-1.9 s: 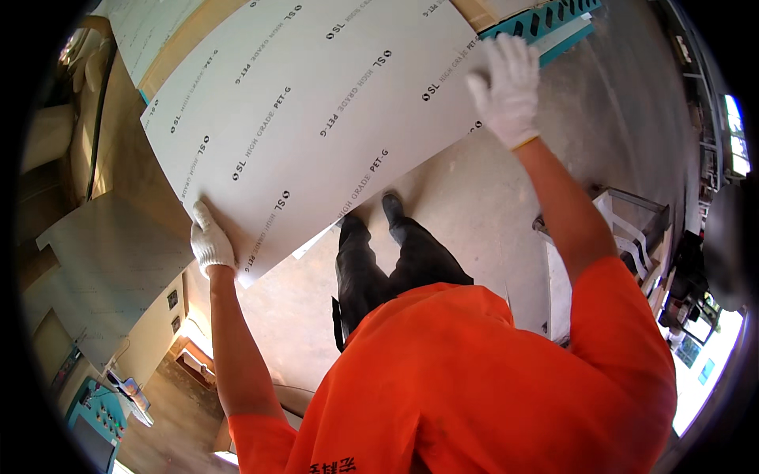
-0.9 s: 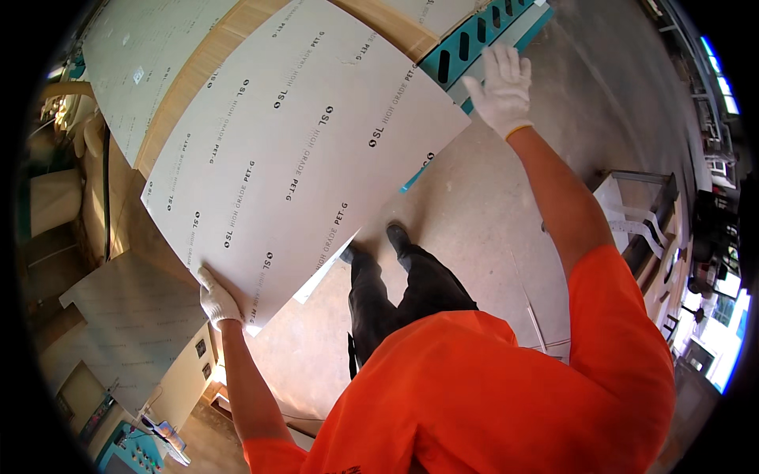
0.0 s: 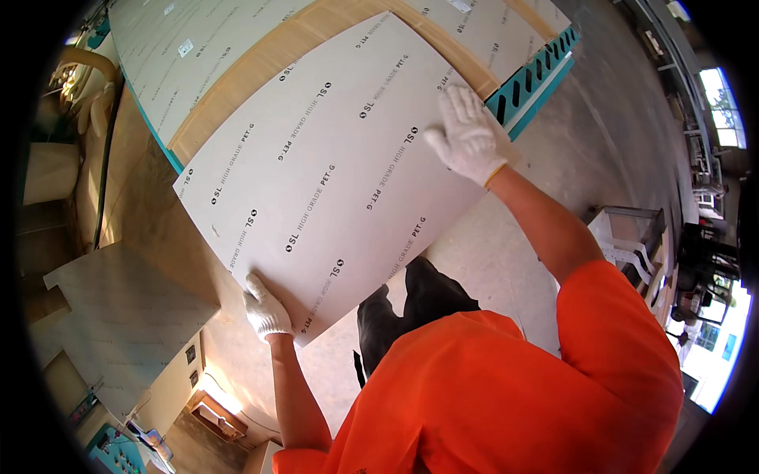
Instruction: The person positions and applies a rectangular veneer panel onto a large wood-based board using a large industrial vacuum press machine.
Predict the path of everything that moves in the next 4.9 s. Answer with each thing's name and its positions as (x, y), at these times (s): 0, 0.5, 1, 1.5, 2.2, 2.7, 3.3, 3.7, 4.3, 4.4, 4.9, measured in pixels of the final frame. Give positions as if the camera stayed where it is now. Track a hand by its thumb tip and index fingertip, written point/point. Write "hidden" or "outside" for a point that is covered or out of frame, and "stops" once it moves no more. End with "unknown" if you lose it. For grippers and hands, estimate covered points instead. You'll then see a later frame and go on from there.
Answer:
white work glove: hidden hidden hidden hidden hidden hidden hidden hidden (356, 149) (349, 109) (414, 11)
left hand: (249, 273)/(257, 281) (239, 287)/(246, 291) (243, 294)/(255, 296) (255, 283)/(271, 285) (257, 288)/(271, 282) (262, 266)/(274, 278) (261, 255)/(264, 264) (259, 271)/(234, 255) (344, 254)/(338, 229) (327, 281)/(316, 266) (215, 233)/(213, 233)
right hand: (421, 137)/(438, 96) (365, 260)/(337, 207) (312, 275)/(269, 234) (240, 247)/(215, 208) (264, 302)/(235, 265) (256, 162)/(234, 123) (255, 162)/(231, 126) (251, 164)/(230, 137) (318, 80)/(323, 93) (342, 47)/(344, 60) (419, 33)/(416, 5)

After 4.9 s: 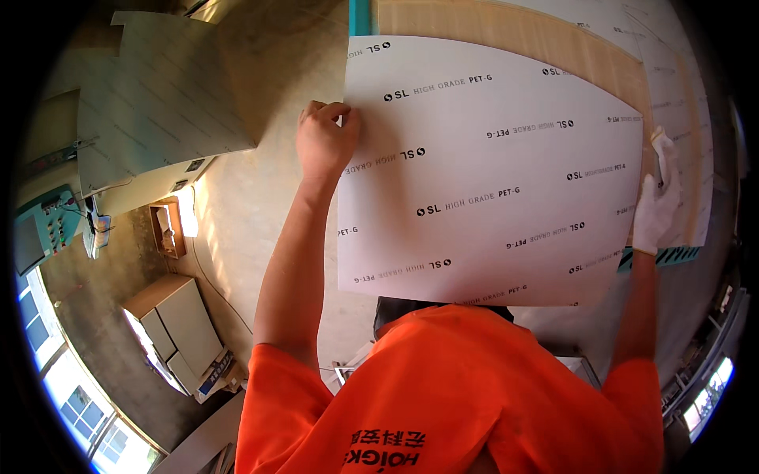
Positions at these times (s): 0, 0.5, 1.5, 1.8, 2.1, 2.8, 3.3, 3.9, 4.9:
white work glove: (664, 154) (670, 169) stops
left hand: (350, 113)/(347, 110) (356, 111)/(354, 112) (376, 135)/(374, 122) (374, 131)/(373, 119) (373, 134)/(373, 123) (375, 140)/(376, 129) (405, 145)/(393, 132) (277, 252)/(249, 246) (351, 216)/(357, 214)
right hand: (650, 168)/(667, 148) (573, 144)/(579, 116) (590, 152)/(587, 120) (593, 152)/(589, 119) (595, 154)/(590, 119) (596, 154)/(593, 121) (597, 158)/(593, 123) (580, 139)/(587, 112) (572, 197)/(584, 168)

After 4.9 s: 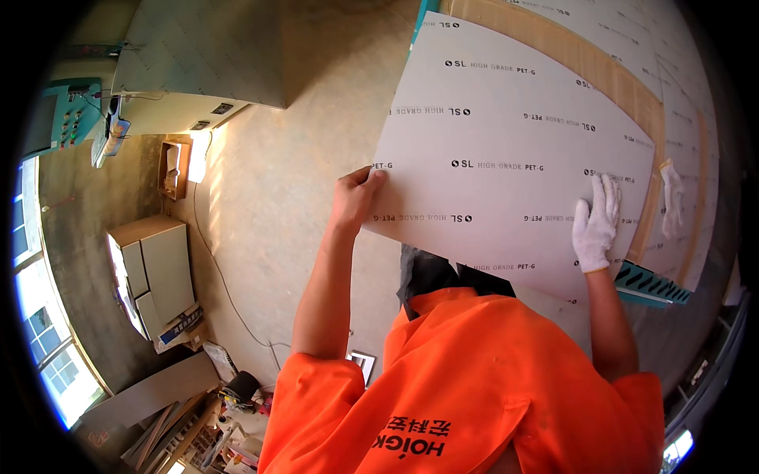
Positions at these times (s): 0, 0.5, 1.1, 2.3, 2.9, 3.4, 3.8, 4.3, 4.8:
white film-covered PET-G panel: (510, 160) (514, 162) (573, 178) (673, 343) (685, 309) (705, 286) (718, 262) (719, 245) (723, 240)
left hand: (381, 168)/(384, 172) (385, 160)/(386, 170) (371, 150)/(372, 153) (688, 255)/(680, 248) (694, 245)/(687, 243) (709, 221)/(703, 219) (722, 206)/(715, 203) (720, 193)/(714, 190) (719, 183)/(716, 173)
right hand: (584, 201)/(598, 176) (603, 273)/(619, 269) (621, 299)/(610, 292) (597, 425)/(599, 415) (647, 372)/(645, 366) (680, 344)/(679, 339) (699, 312)/(698, 308) (706, 292)/(703, 290) (703, 296)/(700, 300)

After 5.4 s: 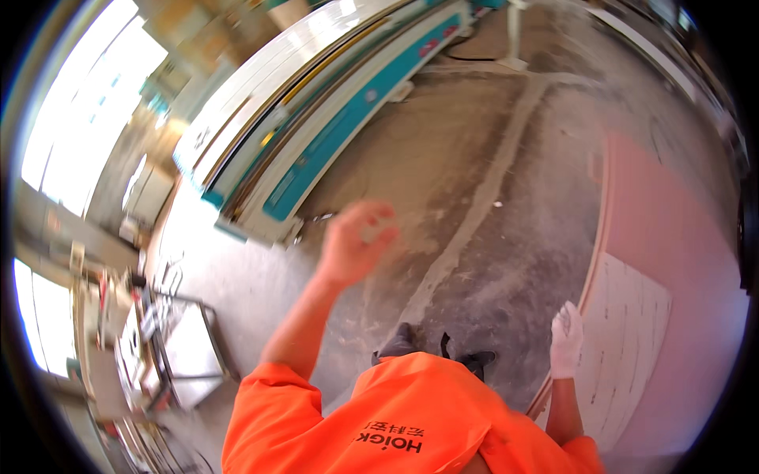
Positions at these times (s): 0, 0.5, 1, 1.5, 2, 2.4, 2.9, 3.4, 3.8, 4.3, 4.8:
white PET-G panel with sticker: (262, 92) (262, 92) (262, 92) (262, 92) (262, 92) (262, 92) (262, 92) (260, 98) (267, 102) (254, 108) (218, 147)
left hand: (390, 237)/(387, 217) (111, 335)/(79, 319) (99, 262)/(79, 251) (115, 231)/(101, 222) (177, 226)/(177, 222) (176, 231)/(177, 233) (197, 156)/(200, 155) (232, 116)/(232, 118) (248, 105)/(248, 110) (232, 110)/(233, 117) (206, 152)/(206, 158)
right hand: (559, 321)/(568, 304) (345, 277)/(339, 264) (284, 251)/(287, 246) (218, 219)/(217, 214) (225, 159)/(230, 154) (215, 150)/(219, 145) (243, 132)/(252, 126) (260, 116)/(268, 110) (259, 112)/(266, 116) (257, 113)/(261, 120) (218, 168)/(221, 172)

